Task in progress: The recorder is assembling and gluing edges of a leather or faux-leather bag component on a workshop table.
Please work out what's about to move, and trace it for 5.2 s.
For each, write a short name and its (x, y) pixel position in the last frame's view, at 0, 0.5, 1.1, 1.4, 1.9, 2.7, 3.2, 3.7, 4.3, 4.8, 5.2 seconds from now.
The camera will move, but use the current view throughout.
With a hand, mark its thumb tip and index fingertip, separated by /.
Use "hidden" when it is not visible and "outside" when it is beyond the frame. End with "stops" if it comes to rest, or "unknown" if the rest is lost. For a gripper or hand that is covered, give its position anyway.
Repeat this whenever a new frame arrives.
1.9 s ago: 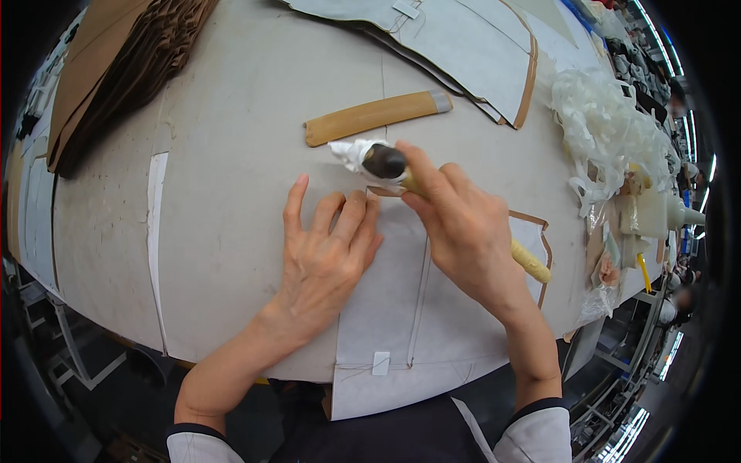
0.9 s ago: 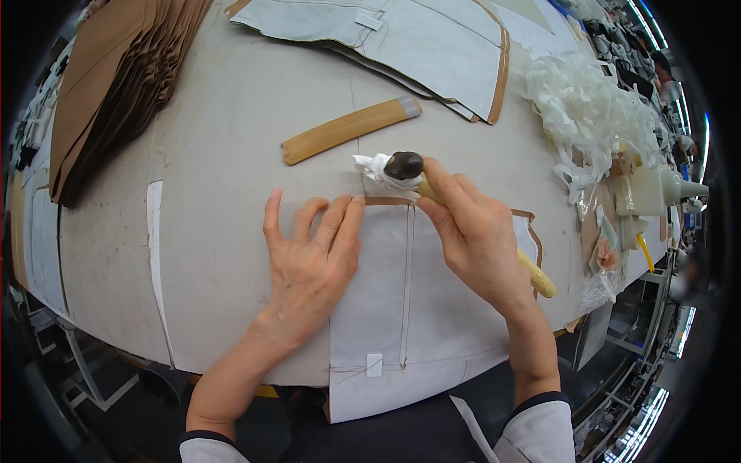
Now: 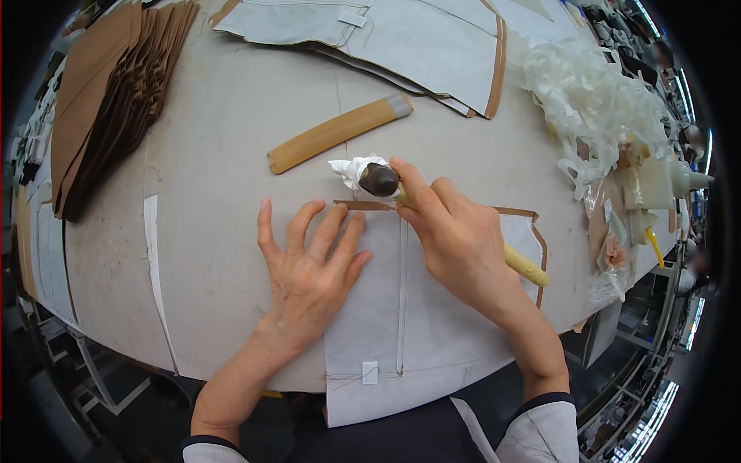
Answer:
hammer with yellow wrapped handle: (461, 225) (463, 235) (475, 239) (478, 242) (497, 235) (574, 292) stops
brown leather panel with white lining: (431, 318) (430, 321) (431, 322) (431, 322) (432, 322) (429, 313) (461, 307) (351, 283) (345, 330) (215, 403) (353, 295)
right hand: (402, 216)/(394, 162) (403, 222)/(398, 171) (416, 213)/(419, 160) (419, 215)/(423, 165) (437, 205)/(439, 159) (509, 344)/(506, 339) (603, 288)/(610, 264) (383, 232)/(368, 211) (294, 400)/(257, 395) unknown

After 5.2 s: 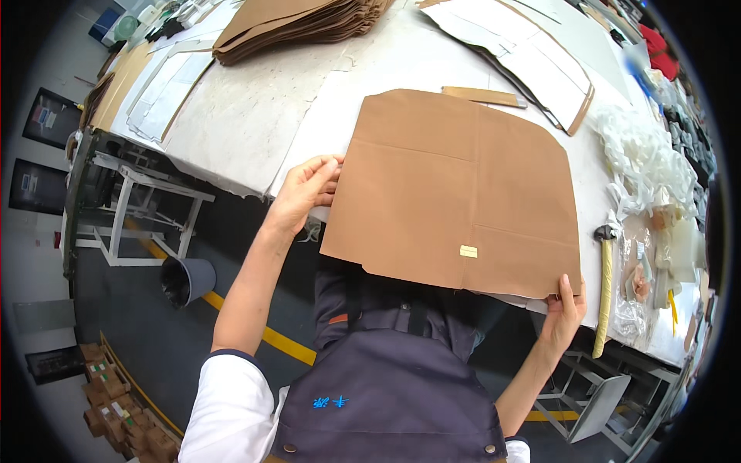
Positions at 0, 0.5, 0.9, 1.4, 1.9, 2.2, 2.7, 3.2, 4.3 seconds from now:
brown leather panel with white lining: (463, 192) (465, 204) (473, 203) (470, 203) (488, 199) (497, 202) (510, 206) (504, 206) (523, 160)
left hand: (334, 162)/(345, 164) (306, 161)/(320, 160) (310, 149)/(317, 144) (343, 120)/(338, 110) (511, 267)/(534, 253) (518, 286)/(552, 279) (532, 286)/(560, 277) (519, 304)/(545, 277) unknown
right hand: (568, 277)/(571, 262) (594, 284)/(575, 274) (572, 296)/(569, 289) (577, 257)/(570, 249) (553, 315)/(560, 292) (546, 323)/(557, 302) (543, 320)/(557, 300) (554, 306)/(566, 293) (670, 164)/(655, 76)

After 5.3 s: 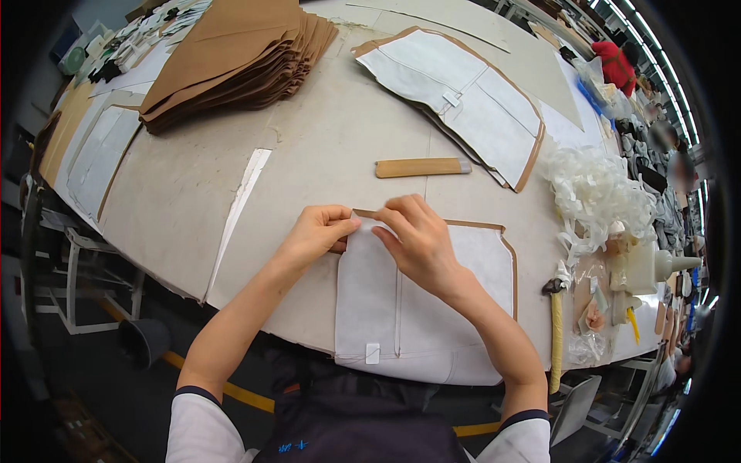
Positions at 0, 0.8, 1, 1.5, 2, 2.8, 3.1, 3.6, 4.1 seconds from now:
brown leather panel with white lining: (431, 307) (426, 304) (425, 305) (423, 305) (422, 303) (416, 302) (415, 299) stops
left hand: (359, 220)/(364, 227) (357, 222)/(361, 228) (355, 225)/(360, 231) (357, 227)/(361, 232) (356, 229)/(359, 233) (345, 268)/(349, 245) (349, 273)/(352, 244) stops
right hand: (385, 230)/(386, 221) (368, 224)/(371, 217) (369, 220)/(371, 213) (366, 221)/(369, 216) (363, 224)/(365, 216) (366, 229)/(359, 220) (366, 229)/(357, 220) (372, 233)/(355, 220) (373, 237)/(357, 220)

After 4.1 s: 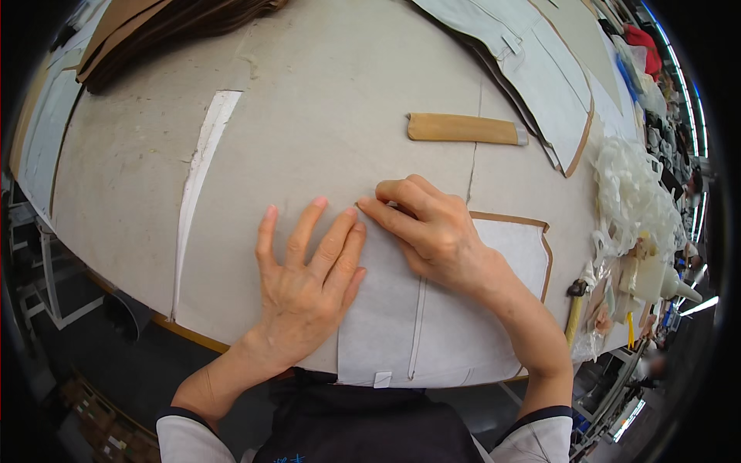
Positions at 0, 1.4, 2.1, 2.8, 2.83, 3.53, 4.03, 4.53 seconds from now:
left hand: (350, 270)/(355, 229) (343, 264)/(354, 228) (339, 246)/(351, 218) (329, 234)/(357, 203) (327, 234)/(356, 203) (331, 232)/(357, 207) (327, 237)/(359, 211) (331, 239)/(352, 217)
right hand: (391, 223)/(371, 202) (376, 220)/(374, 207) (383, 222)/(378, 209) (393, 245)/(390, 217) (395, 248)/(393, 219) (380, 246)/(377, 218) (385, 250)/(383, 226) (385, 243)/(381, 212)

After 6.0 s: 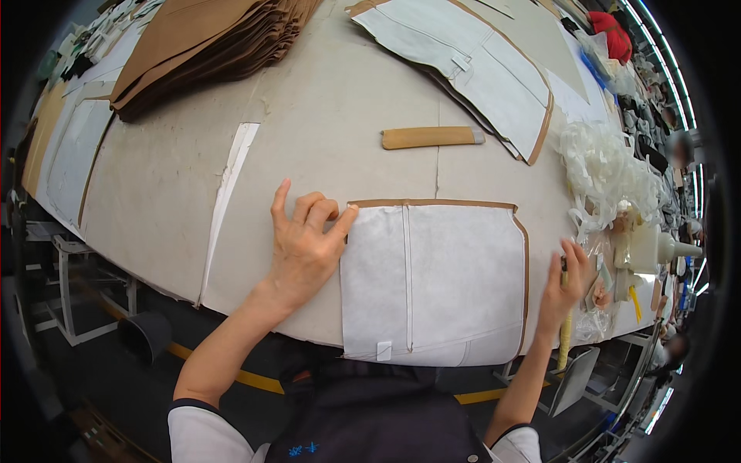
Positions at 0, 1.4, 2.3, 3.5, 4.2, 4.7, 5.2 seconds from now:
hammer with yellow wrapped handle: (566, 315) (416, 220) (469, 234) (565, 329) stops
brown leather panel with white lining: (435, 289) (427, 287) (429, 287) (434, 291) (598, 312) (440, 276) (448, 283)
left hand: (331, 232)/(353, 210) (336, 239)/(358, 213) (335, 234)/(349, 215) (350, 211)/(344, 185) (89, 270)/(40, 208) (352, 359)/(371, 353) (244, 334)/(243, 314)
right hand: (557, 257)/(563, 241) (388, 222)/(372, 176) (435, 226)/(430, 180) (402, 215)/(394, 183) unknown

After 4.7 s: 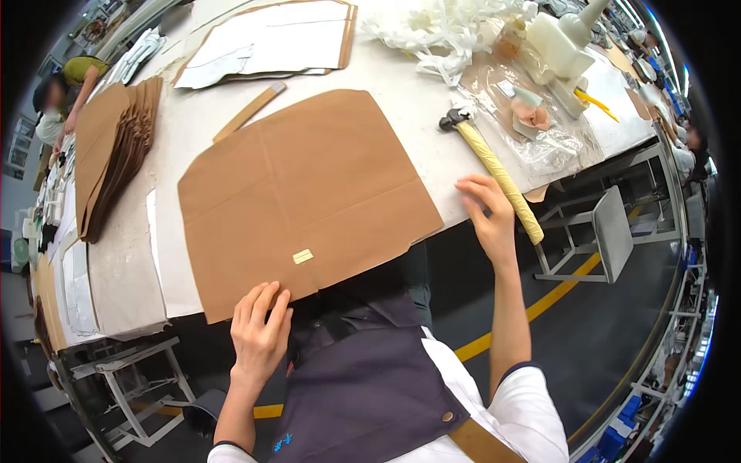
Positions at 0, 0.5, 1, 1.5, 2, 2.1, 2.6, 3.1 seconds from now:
brown leather panel with white lining: (306, 203) (312, 203) (288, 210) (275, 215) (287, 210) (291, 208) (313, 195) (248, 265)
left hand: (279, 311)/(283, 296) (202, 329)/(198, 316) (195, 322)/(208, 306) (171, 293)/(193, 284) (205, 268)/(195, 255) (210, 267)/(200, 256) (227, 257)/(218, 245) (278, 334)/(267, 321)
right hand: (462, 200)/(455, 190) (469, 229)/(459, 218) (476, 208)/(469, 196) (446, 149)/(440, 141) (436, 169)/(435, 151) (431, 174)/(433, 156) (435, 171)/(435, 170) (349, 270)/(332, 250)

